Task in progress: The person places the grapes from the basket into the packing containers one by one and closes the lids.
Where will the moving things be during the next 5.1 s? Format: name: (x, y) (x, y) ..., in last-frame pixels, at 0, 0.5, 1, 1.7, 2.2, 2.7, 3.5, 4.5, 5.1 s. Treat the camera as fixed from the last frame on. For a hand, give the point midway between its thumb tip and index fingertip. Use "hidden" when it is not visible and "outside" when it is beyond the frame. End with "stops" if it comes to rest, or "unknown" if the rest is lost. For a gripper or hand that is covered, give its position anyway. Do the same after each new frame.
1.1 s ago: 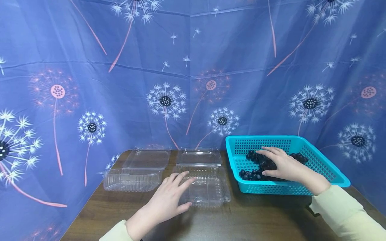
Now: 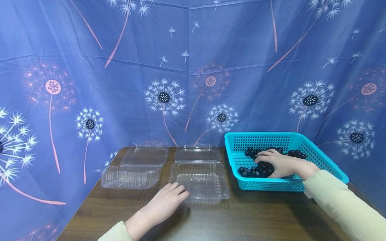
bunch of dark grapes: (279, 162) (279, 162) (279, 162) (278, 160) (278, 156) (279, 151) (272, 142) (262, 137) (253, 137)
right hand: (266, 173) (267, 175) (267, 174) (267, 170) (270, 162) (271, 156) (271, 148) (261, 142) (252, 140)

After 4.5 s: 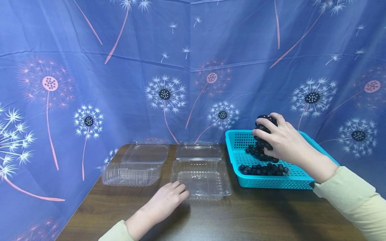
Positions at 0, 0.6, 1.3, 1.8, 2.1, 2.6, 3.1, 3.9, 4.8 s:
bunch of dark grapes: (265, 135) (256, 134) (244, 138) (233, 142) (225, 148) (218, 155) (216, 164) (209, 170) (200, 173)
right hand: (263, 140) (254, 138) (243, 142) (232, 149) (223, 154) (217, 162) (215, 171) (209, 174) (193, 180)

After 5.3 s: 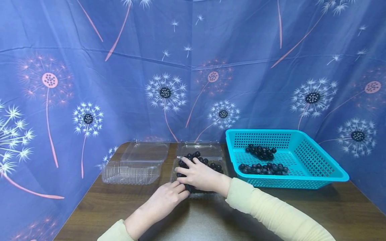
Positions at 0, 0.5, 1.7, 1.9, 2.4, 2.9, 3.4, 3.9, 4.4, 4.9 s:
right hand: (186, 183) (185, 187) (185, 187) (187, 187) (188, 189) (195, 191) (203, 189) (215, 186) (225, 187) (234, 193)

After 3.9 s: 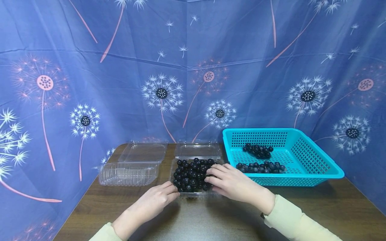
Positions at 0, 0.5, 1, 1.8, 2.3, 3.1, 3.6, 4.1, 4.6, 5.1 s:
left hand: (178, 197) (180, 196) (183, 195) (182, 195) (181, 188) (181, 173) (184, 161) (187, 149) (186, 136) (185, 127)
right hand: (212, 186) (222, 186) (231, 192) (234, 193) (233, 190) stops

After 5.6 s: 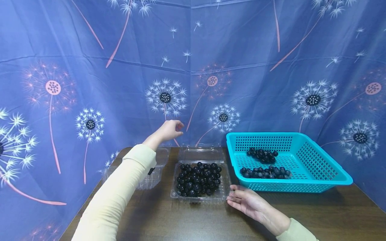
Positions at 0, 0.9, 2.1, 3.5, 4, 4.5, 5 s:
clear plastic clamshell container: (200, 173) (200, 173) (200, 171) (199, 170) (200, 167) stops
clear plastic clamshell container: (137, 169) (131, 173) (136, 174) stops
left hand: (186, 131) (185, 143) (180, 155) (181, 151) (180, 150) (179, 148) (179, 145)

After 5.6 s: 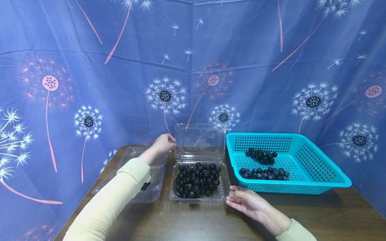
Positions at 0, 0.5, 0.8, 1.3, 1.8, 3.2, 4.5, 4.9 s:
clear plastic clamshell container: (200, 165) (199, 165) (199, 166) (200, 167) (200, 167) (200, 169) (199, 173) (199, 175)
left hand: (178, 145) (177, 145) (177, 144) (176, 142) (176, 142) (176, 143) (173, 156) (174, 161)

